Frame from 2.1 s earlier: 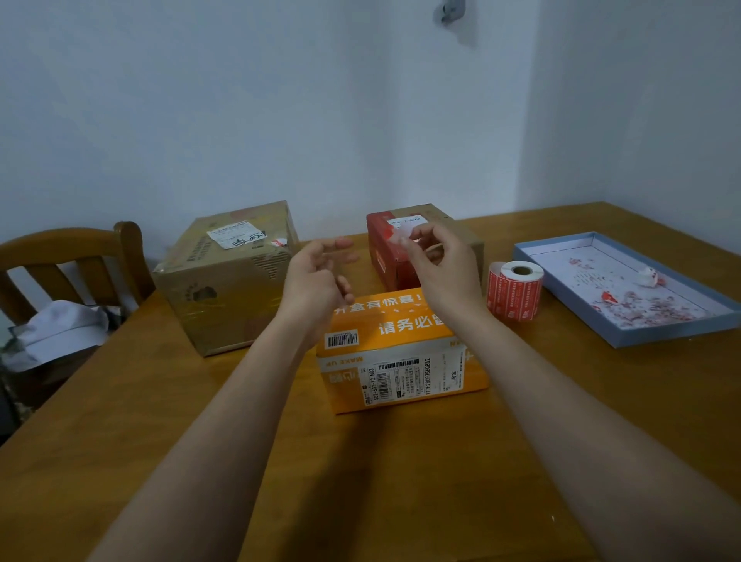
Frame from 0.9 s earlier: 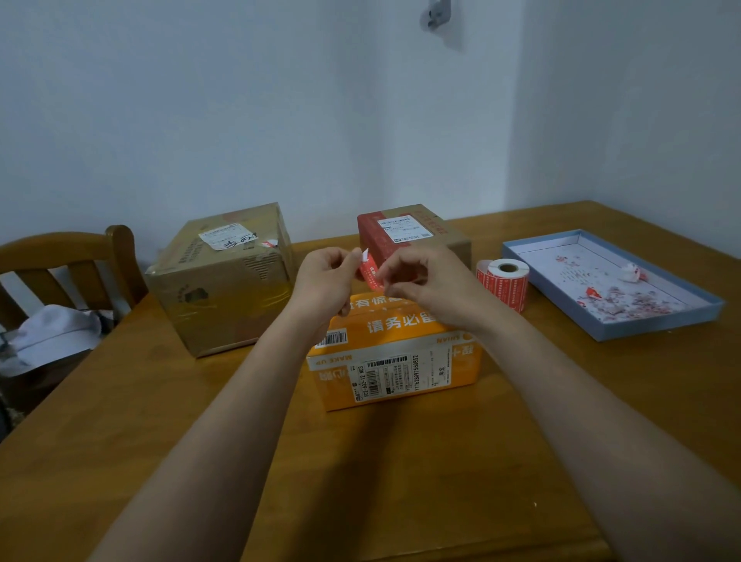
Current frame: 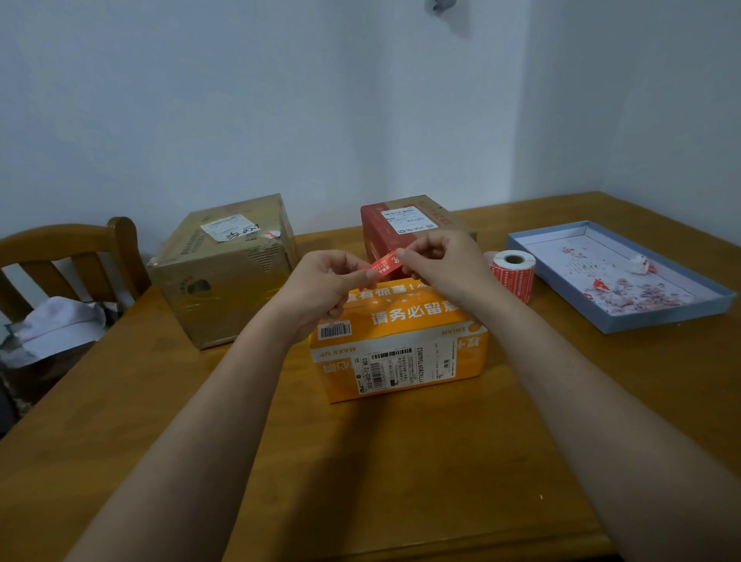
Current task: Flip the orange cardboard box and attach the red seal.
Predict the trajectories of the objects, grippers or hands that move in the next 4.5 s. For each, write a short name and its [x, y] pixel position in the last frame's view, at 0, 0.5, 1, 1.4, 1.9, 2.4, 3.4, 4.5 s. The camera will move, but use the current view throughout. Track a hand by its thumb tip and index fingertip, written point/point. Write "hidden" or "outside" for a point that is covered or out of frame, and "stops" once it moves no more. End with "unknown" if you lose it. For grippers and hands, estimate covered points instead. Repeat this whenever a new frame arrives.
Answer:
red seal sticker: [386, 265] [385, 288] [390, 295] [391, 296] [392, 296] [391, 294] [391, 299] [391, 302]
left hand: [374, 271]/[374, 276] [371, 282]/[364, 289] [375, 286]/[370, 292] [379, 289]/[371, 291] [378, 290]/[371, 293] [375, 293]/[369, 295] [380, 296]/[371, 297] [376, 302]/[368, 290]
right hand: [397, 249]/[400, 256] [403, 277]/[410, 286] [405, 285]/[413, 289] [408, 286]/[414, 291] [408, 289]/[414, 294] [408, 280]/[411, 286] [405, 289]/[412, 295] [417, 289]/[406, 277]

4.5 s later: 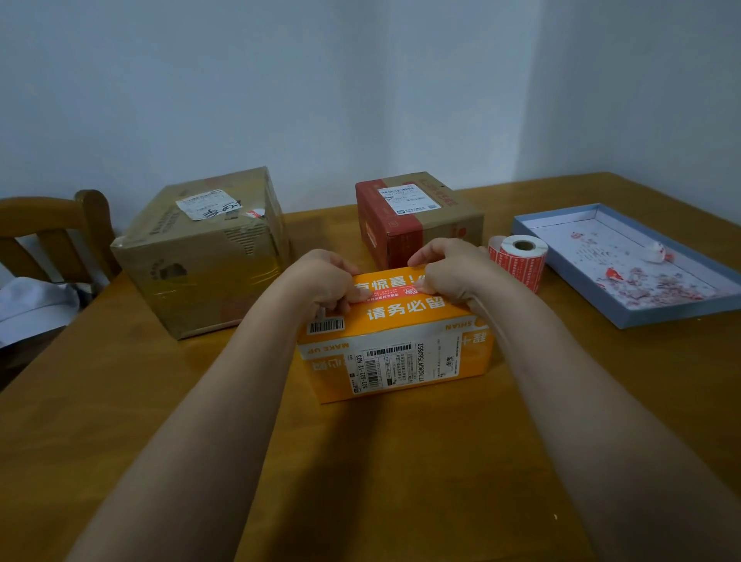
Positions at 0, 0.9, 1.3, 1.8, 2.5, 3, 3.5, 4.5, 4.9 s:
left hand: [372, 292]/[364, 278] [378, 286]/[359, 272] [365, 284]/[358, 278] [367, 285]/[351, 290] [371, 294]/[355, 278] [369, 293]/[356, 278] [368, 277]/[356, 275] [352, 287]/[348, 267] [289, 279]/[293, 286]
right hand: [419, 278]/[407, 265] [407, 275]/[410, 258] [419, 269]/[417, 254] [374, 266]/[427, 255] [379, 287]/[408, 261] [409, 287]/[411, 257] [402, 263]/[418, 257] [435, 268]/[426, 246] [480, 259]/[477, 255]

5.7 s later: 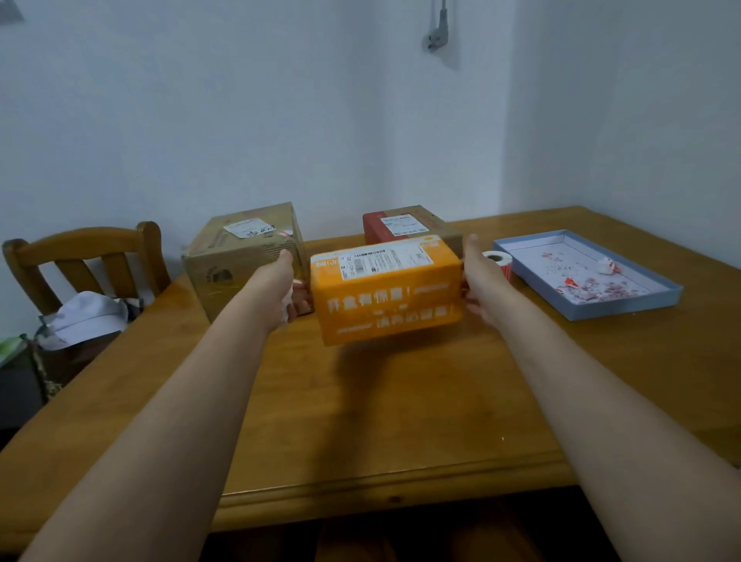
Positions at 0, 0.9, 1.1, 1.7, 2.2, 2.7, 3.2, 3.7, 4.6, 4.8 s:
orange cardboard box: [386, 290] [381, 316] [381, 316] [381, 316] [381, 316] [381, 316] [375, 314] [369, 316] stops
roll of red stickers: [497, 267] [497, 267] [497, 267] [497, 267] [486, 275] [500, 294] [488, 300] [484, 301] stops
white backing paper scrap: [288, 304] [399, 253] [430, 242] [503, 262] [558, 277] stops
left hand: [286, 249]/[305, 282] [380, 235]/[391, 221] [426, 230]/[434, 222] [466, 223]/[462, 225] [457, 224]/[466, 229] [487, 263]/[492, 277] [475, 320]/[476, 325] [473, 316]/[462, 276] [475, 299]/[474, 284] [474, 298]/[474, 284]
right hand: [470, 234]/[459, 259] [404, 242]/[407, 229] [436, 247]/[433, 235] [503, 255]/[506, 238] [477, 274]/[488, 265] [475, 284]/[494, 288] [486, 297]/[484, 286] [482, 308]/[480, 293] [485, 319]/[490, 286] [489, 306]/[497, 298]

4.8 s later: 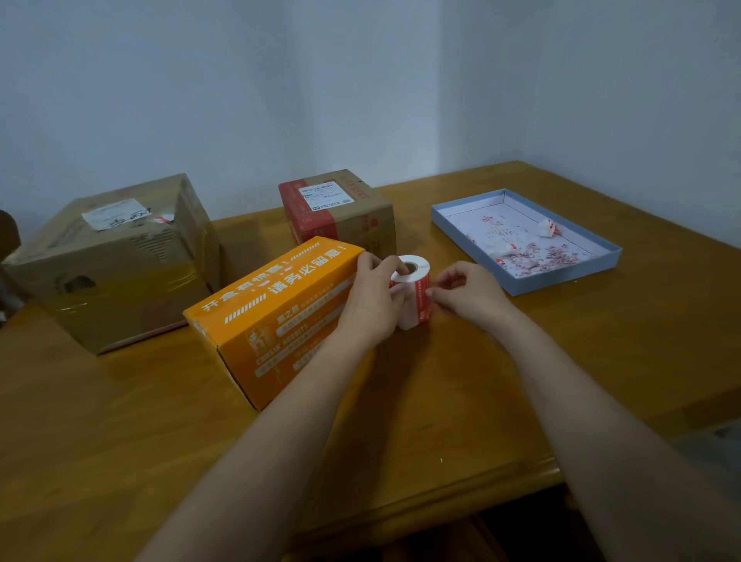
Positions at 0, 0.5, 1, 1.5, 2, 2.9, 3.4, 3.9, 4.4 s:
left hand: [406, 284]/[406, 267] [405, 279]/[396, 276] [408, 299]/[404, 301] [410, 303]/[404, 307] [409, 301]/[402, 303] [406, 303]/[401, 305] [404, 304]/[402, 304] [409, 300]/[406, 300] [399, 298]/[408, 300]
right hand: [425, 291]/[433, 280] [419, 270]/[415, 265] [403, 287]/[399, 281] [402, 286]/[403, 285] [399, 287]/[396, 285] [399, 282]/[401, 288] [398, 286]/[401, 288] [405, 290]/[401, 286] [404, 294]/[405, 291]

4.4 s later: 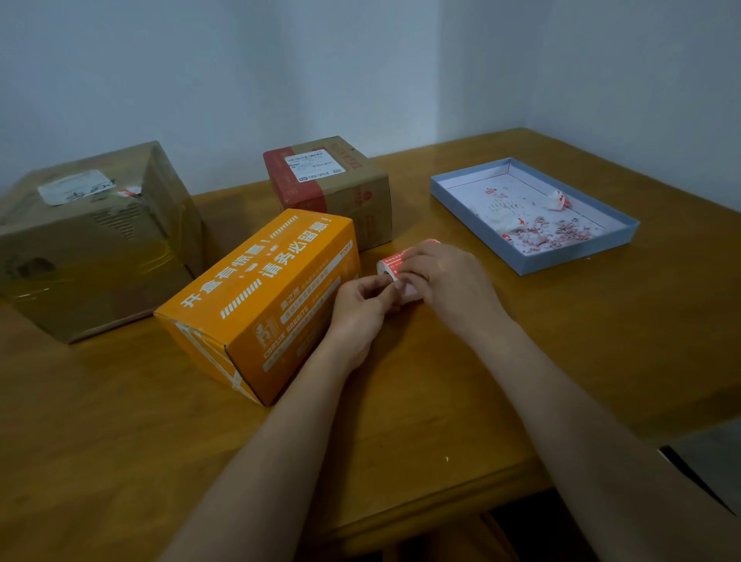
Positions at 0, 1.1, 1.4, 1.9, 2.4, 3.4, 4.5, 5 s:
red seal sticker: hidden hidden hidden hidden hidden [410, 250] [458, 214] [387, 224]
left hand: [398, 280]/[408, 281] [397, 284]/[407, 284] [395, 281]/[408, 282] [395, 280]/[408, 278] [395, 280]/[409, 277] [398, 275]/[406, 277] [397, 273]/[378, 256] [383, 217]/[392, 234]
right hand: [403, 275]/[404, 271] [401, 278]/[404, 275] [403, 281]/[404, 275] [391, 265]/[401, 265] [391, 256]/[400, 262] [420, 245]/[418, 251] [472, 211]/[468, 215] [400, 216]/[399, 225]

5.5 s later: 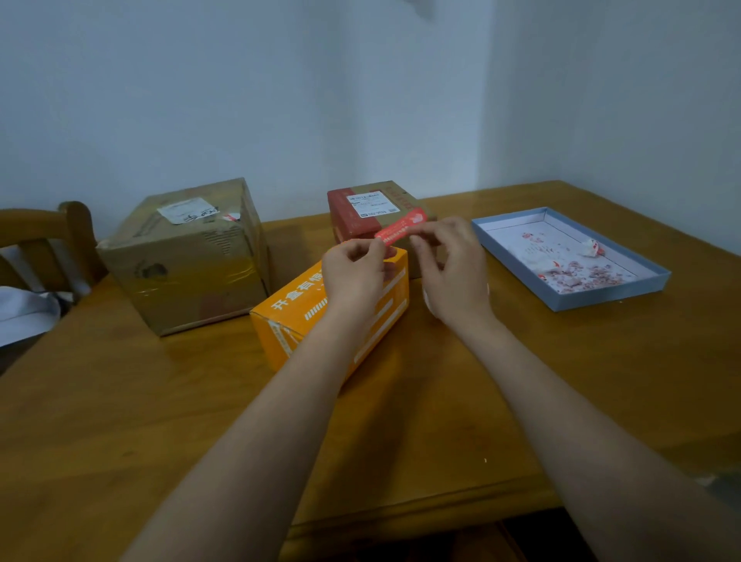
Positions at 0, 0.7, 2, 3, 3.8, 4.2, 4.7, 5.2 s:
red seal sticker: [401, 227] [304, 224] [311, 241] [304, 237] [322, 263] [321, 256] [317, 233] [311, 240]
left hand: [378, 238]/[391, 245] [284, 237]/[292, 238] [284, 240]/[290, 247] [278, 237]/[283, 249] [301, 242]/[298, 254] [311, 250]/[310, 267] [289, 240]/[306, 249] [289, 238]/[289, 257]
right hand: [416, 234]/[410, 227] [372, 252]/[399, 239] [335, 227]/[340, 236] [328, 227]/[332, 236] [325, 235]/[329, 243] [325, 234]/[327, 240] [332, 224]/[333, 234] [331, 225]/[332, 235]

